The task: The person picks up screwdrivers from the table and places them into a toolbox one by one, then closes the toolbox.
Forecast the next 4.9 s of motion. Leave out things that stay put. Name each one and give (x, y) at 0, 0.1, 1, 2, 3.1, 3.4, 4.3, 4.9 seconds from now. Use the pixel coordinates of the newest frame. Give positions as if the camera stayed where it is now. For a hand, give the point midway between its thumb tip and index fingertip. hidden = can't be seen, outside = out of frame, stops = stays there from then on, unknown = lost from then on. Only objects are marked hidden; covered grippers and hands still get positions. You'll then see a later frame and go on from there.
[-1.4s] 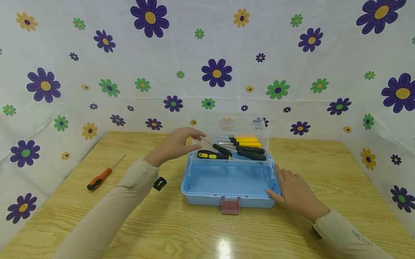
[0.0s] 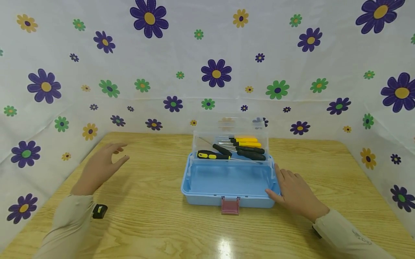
orange-handled screwdriver: hidden hidden (107, 173) (109, 171) (110, 173) (109, 173) (118, 163) (133, 148)
left hand: (128, 150) (123, 151) (110, 161) (112, 172) (105, 178) (102, 179) (113, 170) (127, 155)

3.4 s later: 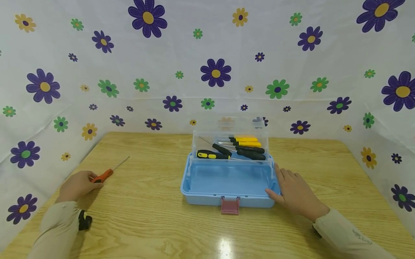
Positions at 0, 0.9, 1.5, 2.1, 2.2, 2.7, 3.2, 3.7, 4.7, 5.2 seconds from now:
orange-handled screwdriver: (109, 173) (118, 163) (132, 148) (155, 139) (159, 140) (181, 138) (202, 137) (214, 137) (218, 143) (219, 145)
left hand: (102, 180) (112, 170) (126, 155) (145, 147) (148, 146) (167, 143) (186, 140) (197, 140) (201, 143) (201, 142)

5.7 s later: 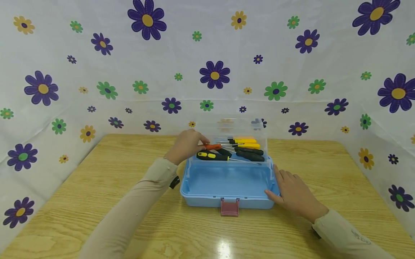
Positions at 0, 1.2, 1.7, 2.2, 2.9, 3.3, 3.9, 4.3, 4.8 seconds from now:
left hand: (202, 145) (200, 143) (188, 139) (174, 136) (184, 143) (187, 147) stops
right hand: (259, 175) (259, 175) (259, 174) (266, 150) (258, 140) (255, 145) stops

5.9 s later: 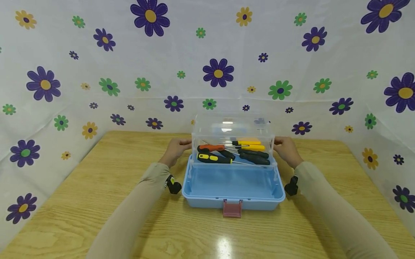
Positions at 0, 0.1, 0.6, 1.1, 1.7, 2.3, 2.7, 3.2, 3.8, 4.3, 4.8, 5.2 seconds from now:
blue toolbox with clear lid: (233, 170) (233, 169) (233, 165) (233, 162) (234, 157) (234, 156) (234, 158) (234, 162) (235, 165) stops
left hand: (188, 142) (188, 142) (188, 139) (188, 135) (189, 129) (185, 126) (183, 129) (182, 136) (183, 146) (184, 148) (183, 155) (184, 159)
right hand: (260, 141) (260, 140) (262, 137) (263, 136) (262, 130) (263, 131) (265, 137) (269, 137) (264, 149) (264, 152) (265, 162) (264, 166)

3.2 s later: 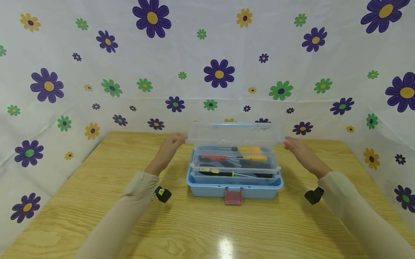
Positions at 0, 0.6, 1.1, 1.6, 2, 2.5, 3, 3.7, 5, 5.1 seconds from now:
left hand: (183, 137) (184, 146) (184, 148) (184, 155) (185, 160) (185, 160) (185, 160) (198, 153) (206, 162) (206, 162)
right hand: (270, 138) (265, 149) (265, 152) (266, 162) (265, 166) (264, 167) (265, 166) (264, 156) (228, 206) (228, 202)

